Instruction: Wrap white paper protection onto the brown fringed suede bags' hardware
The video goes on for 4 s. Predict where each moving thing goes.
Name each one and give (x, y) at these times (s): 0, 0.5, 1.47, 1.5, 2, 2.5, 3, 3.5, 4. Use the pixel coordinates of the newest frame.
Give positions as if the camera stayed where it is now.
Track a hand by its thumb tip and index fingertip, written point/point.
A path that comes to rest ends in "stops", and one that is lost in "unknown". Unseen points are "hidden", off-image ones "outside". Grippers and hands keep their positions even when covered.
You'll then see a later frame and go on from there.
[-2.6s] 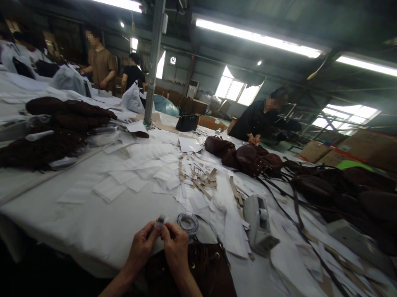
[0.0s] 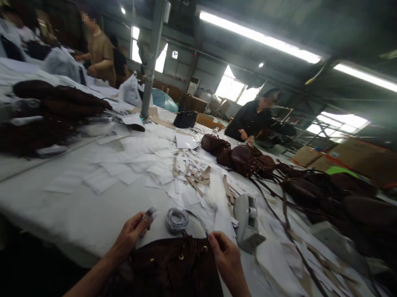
brown fringed suede bag: (175, 269) (172, 264) (168, 261) (168, 262) (177, 258) (177, 260) (181, 262) (181, 273) (173, 289)
left hand: (149, 219)/(148, 223) (149, 216)/(147, 224) (148, 216)/(148, 221) (147, 215)/(148, 220) (141, 211)/(142, 217) (147, 214)/(148, 218) (145, 215)/(149, 211) (146, 215)/(143, 202) (142, 209)/(147, 217)
right hand: (210, 236)/(208, 240) (153, 221)/(150, 227) (153, 217)/(149, 220) (154, 216)/(150, 219) (150, 216)/(146, 215) (149, 216)/(146, 215) (140, 222)/(139, 222) (139, 223)/(140, 216) (221, 241)/(219, 237)

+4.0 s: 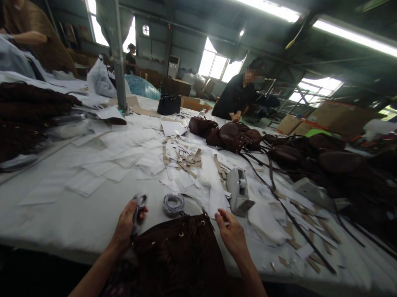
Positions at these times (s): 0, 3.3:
brown fringed suede bag: (179, 260) (169, 224)
left hand: (137, 200)/(145, 207) (84, 167)/(83, 167)
right hand: (217, 213)/(216, 209) (178, 218)/(170, 217)

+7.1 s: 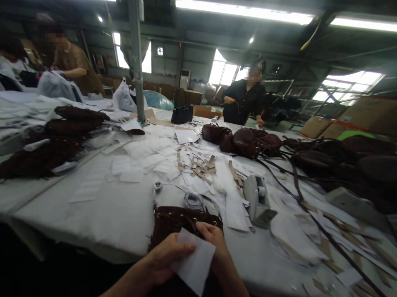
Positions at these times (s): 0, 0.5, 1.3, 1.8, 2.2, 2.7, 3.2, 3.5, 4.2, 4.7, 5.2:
brown fringed suede bag: (185, 239) (180, 249) (177, 250) (177, 250) (180, 249) (177, 250) (177, 251) stops
white protective paper sheet: (194, 261) (190, 249) (184, 246) (181, 243) (182, 237) (180, 245) (175, 240) (177, 241) (178, 249) (179, 247) (177, 245)
left hand: (197, 246)/(199, 246) (189, 227)/(192, 237) (184, 230)/(188, 233) (187, 231)/(188, 236) (184, 226)/(184, 239) (180, 228)/(181, 235) (178, 235)/(180, 230) (177, 235)/(182, 229) (176, 251)/(182, 236) (177, 245)/(181, 234) (183, 233)/(180, 248)
right hand: (196, 221)/(194, 227) (193, 221)/(191, 221) (207, 233)/(205, 230) (190, 241)/(188, 239) (185, 247)/(181, 238) (182, 233)/(182, 247) (178, 229)/(177, 236) (180, 228)/(184, 243) (181, 231)/(186, 247) (183, 228)/(188, 246) (183, 229)/(181, 246)

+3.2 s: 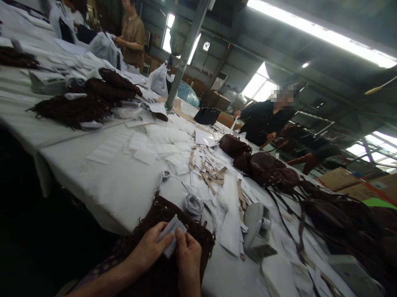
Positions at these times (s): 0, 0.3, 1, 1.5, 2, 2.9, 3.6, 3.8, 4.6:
white protective paper sheet: (172, 236) (172, 237) (171, 246) (173, 244) (172, 242) (172, 249) (172, 248) (172, 249) (170, 242)
left hand: (177, 233)/(178, 228) (176, 233)/(180, 228) (169, 247)/(179, 235) (173, 242)/(178, 232) (182, 233)/(173, 245) (178, 239)/(173, 248) (178, 239)/(172, 247) (178, 239)/(173, 248) (178, 240)/(177, 248)
right hand: (178, 228)/(173, 232) (179, 227)/(178, 242) (178, 229)/(178, 247) (182, 228)/(181, 247) (183, 229)/(174, 243) (275, 242)/(268, 247) (270, 258)/(266, 263) (270, 261)/(266, 269) (180, 231)/(182, 247)

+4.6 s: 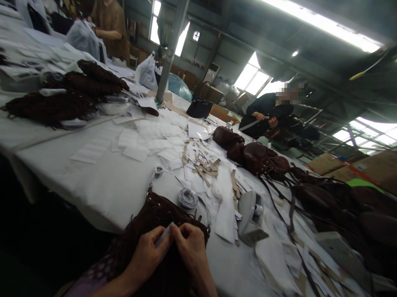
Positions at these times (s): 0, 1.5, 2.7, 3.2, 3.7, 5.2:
left hand: (172, 233)/(172, 241) (167, 236)/(169, 247) (167, 242)/(163, 247) (167, 239)/(166, 243) (168, 238)/(170, 240) (168, 231)/(167, 239)
right hand: (173, 224)/(176, 239) (174, 224)/(171, 239) (271, 234)/(267, 238) (261, 244)/(259, 257) (172, 239)/(170, 252) (172, 227)/(173, 253)

